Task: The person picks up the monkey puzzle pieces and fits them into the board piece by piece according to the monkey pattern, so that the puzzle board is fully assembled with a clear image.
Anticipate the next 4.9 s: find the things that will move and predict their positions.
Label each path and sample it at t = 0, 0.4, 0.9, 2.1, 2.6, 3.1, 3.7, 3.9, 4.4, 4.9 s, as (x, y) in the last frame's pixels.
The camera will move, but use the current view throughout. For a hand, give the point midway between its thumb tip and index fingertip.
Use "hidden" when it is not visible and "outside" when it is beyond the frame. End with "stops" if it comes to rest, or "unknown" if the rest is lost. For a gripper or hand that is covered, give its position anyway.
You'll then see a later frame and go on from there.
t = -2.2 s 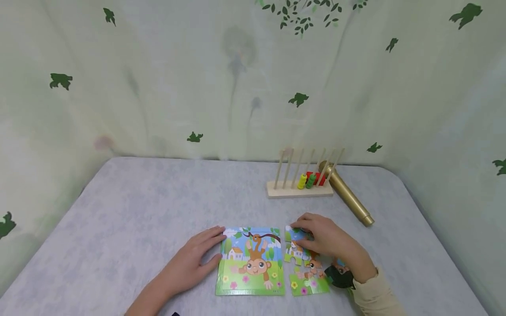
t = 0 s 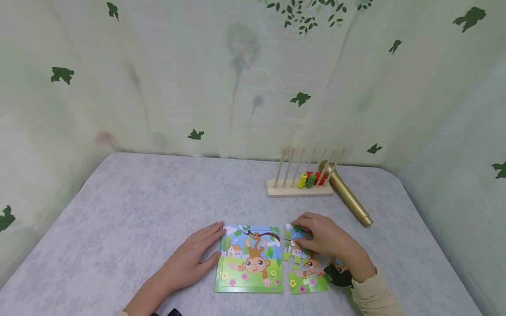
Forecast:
corner puzzle piece with cloud and leaves: (293, 232) (293, 231) (292, 229) (271, 219) (258, 221) (249, 226) (242, 234) (240, 234) (237, 236) (234, 238)
left hand: (216, 242) (217, 243) (212, 258) stops
right hand: (286, 234) (286, 235) (284, 232) (263, 222) (251, 224) (241, 229) (234, 235) (233, 235) (230, 239) (228, 240)

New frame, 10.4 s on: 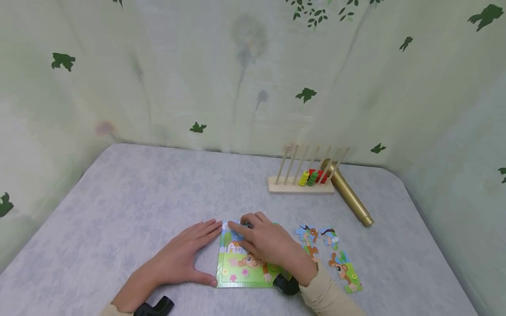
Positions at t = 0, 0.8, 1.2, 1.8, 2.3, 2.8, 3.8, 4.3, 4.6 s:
right hand: (226, 233) (235, 229) (239, 231) (250, 227) (259, 225) (265, 221) (276, 216) (283, 216) (287, 216)

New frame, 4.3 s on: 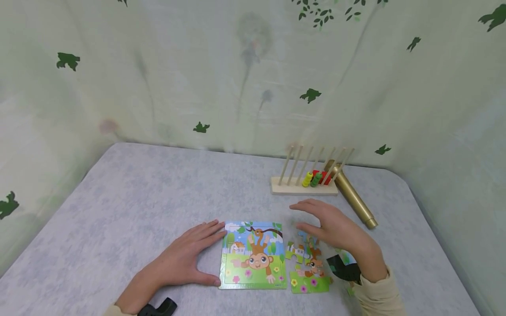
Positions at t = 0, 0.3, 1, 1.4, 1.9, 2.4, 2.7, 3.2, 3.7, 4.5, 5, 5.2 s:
edge puzzle piece with branch and monkey tail: (312, 239) (312, 239) (312, 239) (312, 239) (313, 235) (312, 235) (312, 235) (312, 232) (311, 233) (309, 230) stops
right hand: (287, 217) (290, 218) (297, 219) (299, 221) (299, 225) (300, 229) (300, 231) (300, 231) (300, 231) (298, 228) (296, 227) (294, 228)

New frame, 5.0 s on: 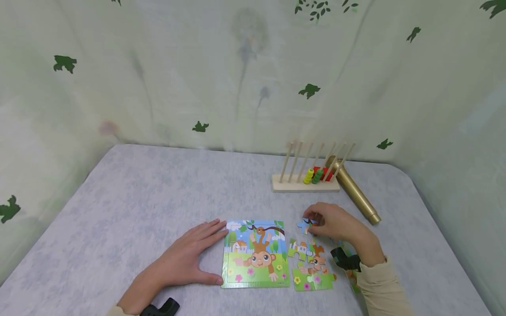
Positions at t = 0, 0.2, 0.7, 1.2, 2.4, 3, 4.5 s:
edge puzzle piece with branch and monkey tail: (310, 226) (310, 224) (309, 224) (304, 225) (294, 222) (288, 224) (269, 229)
right hand: (298, 225) (296, 226) (296, 227) (292, 227) (279, 224) (275, 223) (256, 228)

